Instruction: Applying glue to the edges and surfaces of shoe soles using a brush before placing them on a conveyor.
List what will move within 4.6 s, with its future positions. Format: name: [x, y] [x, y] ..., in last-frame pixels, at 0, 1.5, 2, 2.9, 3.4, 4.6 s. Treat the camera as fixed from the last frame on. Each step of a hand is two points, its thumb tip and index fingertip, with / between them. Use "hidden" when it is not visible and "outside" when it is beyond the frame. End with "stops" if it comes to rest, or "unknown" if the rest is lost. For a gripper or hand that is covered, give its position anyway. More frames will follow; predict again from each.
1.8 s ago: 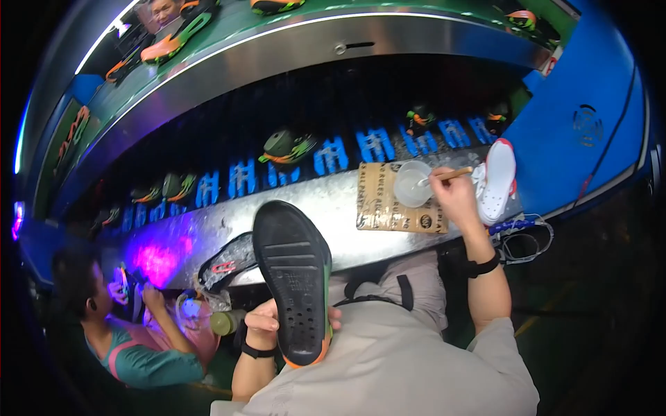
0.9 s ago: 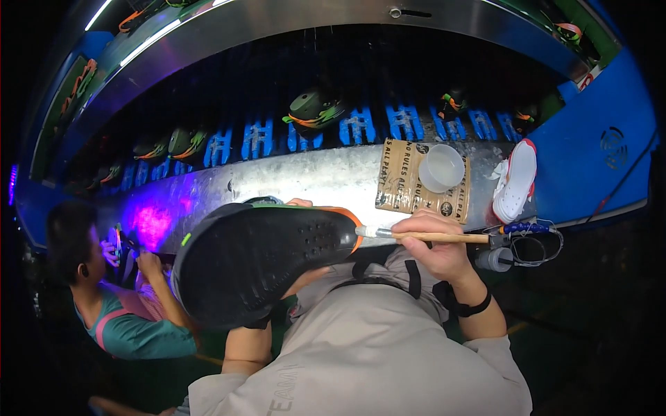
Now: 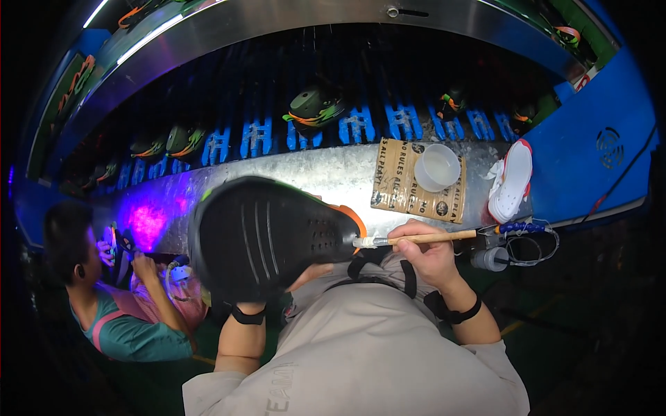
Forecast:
wooden-handled glue brush: [416, 239] [423, 229] [408, 226] [412, 229] [416, 216] [406, 254]
black sole with orange heel and green trim: [273, 235] [322, 206] [334, 217] [337, 221] [339, 221] [323, 210]
left hand: [329, 265]/[314, 210] [313, 254]/[307, 190] [322, 264]/[320, 200] [326, 277]/[328, 207] [327, 284]/[329, 207] [315, 265]/[315, 197]
right hand: [398, 244]/[392, 239] [393, 236]/[387, 232] [388, 233]/[381, 230] [393, 228]/[389, 220] [395, 214]/[391, 207] [382, 260]/[373, 256]

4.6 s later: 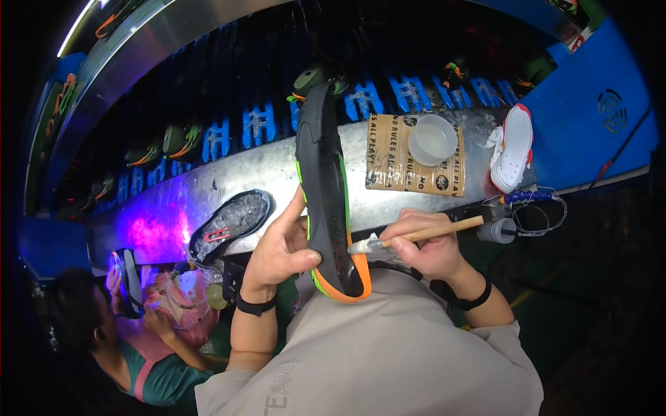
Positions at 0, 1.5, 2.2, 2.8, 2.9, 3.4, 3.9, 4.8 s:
wooden-handled glue brush: [418, 235] [420, 185] [393, 190] [397, 197] [396, 197] [405, 180] [442, 132] [400, 177]
black sole with orange heel and green trim: [327, 196] [109, 40] stops
black sole with orange heel and green trim: hidden hidden [65, 114] [71, 112] [69, 114] [99, 160] [309, 226] [293, 257]
left hand: [326, 257]/[316, 182] [85, 95]/[90, 80] [63, 139]/[57, 140] [42, 118]/[47, 137] [65, 115]/[61, 136] [105, 159]/[110, 140] [281, 219]/[309, 196] [264, 219]/[289, 217]
right hand: [394, 243]/[385, 240] [401, 185]/[398, 174] [399, 192]/[396, 185] [382, 187]/[374, 180] [381, 188]/[377, 178] [385, 177]/[383, 168] [430, 137]/[431, 136] [382, 192]/[373, 185]

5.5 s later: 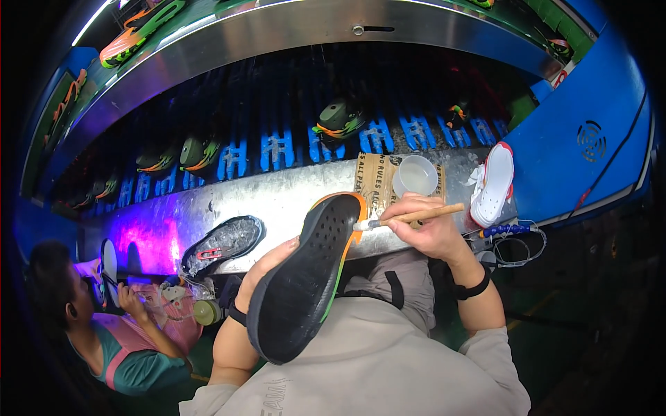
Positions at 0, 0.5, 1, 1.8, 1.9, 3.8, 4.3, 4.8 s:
wooden-handled glue brush: [410, 217] [406, 227] [396, 232] [379, 287] [379, 288] [370, 177] [409, 214] [383, 225]
black sole with orange heel and green trim: [307, 277] [318, 272] [320, 267] [298, 250] [298, 250] [282, 274] [267, 241] [264, 243]
left hand: [293, 243]/[322, 244] [308, 259]/[324, 224] [312, 265]/[322, 218] [284, 238]/[292, 199] [285, 238]/[292, 200] [265, 244]/[292, 253] [234, 247]/[279, 231] [241, 281]/[255, 260]
right hand: [393, 226]/[387, 220] [386, 231]/[382, 224] [378, 232]/[375, 224] [360, 288]/[354, 282] [359, 289]/[354, 284] [353, 201]/[347, 196] [384, 217]/[379, 213] [372, 229]/[368, 224]

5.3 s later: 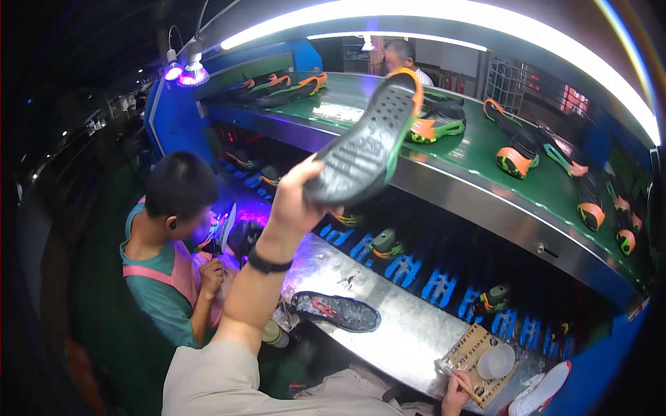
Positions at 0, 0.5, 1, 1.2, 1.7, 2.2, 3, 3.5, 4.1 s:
wooden-handled glue brush: [460, 383] [454, 386] [445, 380] [450, 385] [469, 385] [509, 365] [467, 374] [449, 389] [424, 407]
black sole with orange heel and green trim: [366, 146] [359, 85] stops
black sole with orange heel and green trim: hidden hidden [296, 92] [303, 94] [334, 160] [389, 366] [412, 359] [413, 348] [408, 328]
left hand: [311, 165]/[342, 156] [328, 80]/[311, 78] [283, 101]/[266, 101] [277, 101]/[265, 109] [270, 170]/[278, 163] [373, 336]/[415, 357] [387, 378]/[413, 353] [387, 372]/[413, 344] [390, 360]/[411, 323]
right hand: [454, 379]/[454, 373] [450, 385]/[450, 380] [449, 386]/[449, 381] [446, 383]/[448, 378] [458, 375]/[460, 370] [500, 364]/[501, 365] [454, 370]/[455, 363] [436, 385]/[436, 381] [411, 398]/[414, 396]

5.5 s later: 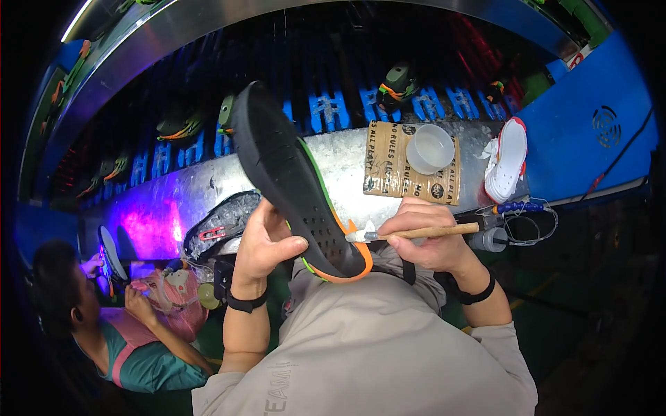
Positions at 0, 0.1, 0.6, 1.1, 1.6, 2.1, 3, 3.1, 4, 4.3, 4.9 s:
wooden-handled glue brush: [413, 233] [413, 235] [413, 239] [415, 228] [406, 206] [409, 189] [404, 203] [399, 205] hidden hidden [359, 198]
black sole with orange heel and green trim: [297, 185] [279, 185] [293, 274] [280, 263] [292, 200] [303, 199] [104, 33] stops
left hand: [307, 243]/[300, 185] [311, 250]/[293, 189] [336, 253]/[327, 207] [326, 260]/[311, 220] [309, 246]/[299, 201] [294, 226]/[310, 196] [81, 103]/[103, 74] [71, 97]/[49, 109] [60, 110]/[49, 112] [61, 112]/[61, 107] [57, 93]/[55, 100]
right hand: [390, 240]/[385, 235] [391, 241]/[386, 236] [392, 238]/[391, 233] [397, 230]/[395, 223] [385, 215]/[378, 210] [392, 190]/[388, 184] [391, 205]/[388, 204] [385, 208]/[382, 203] [388, 225]/[386, 215] [377, 221]/[371, 206] [365, 209]/[361, 199]

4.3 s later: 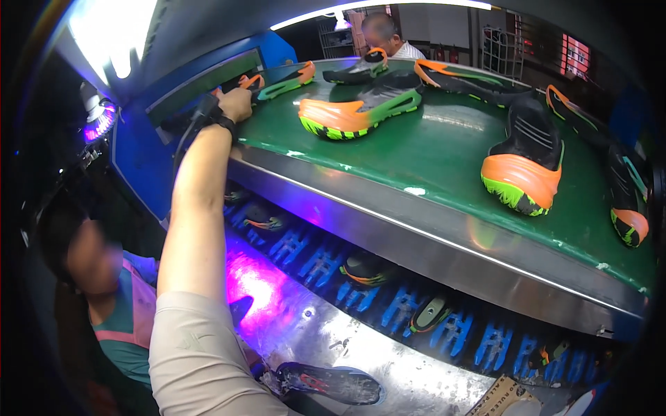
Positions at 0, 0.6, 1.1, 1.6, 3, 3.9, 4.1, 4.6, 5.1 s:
black sole with orange heel and green trim: [241, 92] [267, 124] [276, 153] outside outside outside outside outside outside
left hand: [245, 106]/[247, 99] [252, 98]/[245, 100] [265, 177]/[260, 185] outside outside outside outside outside outside

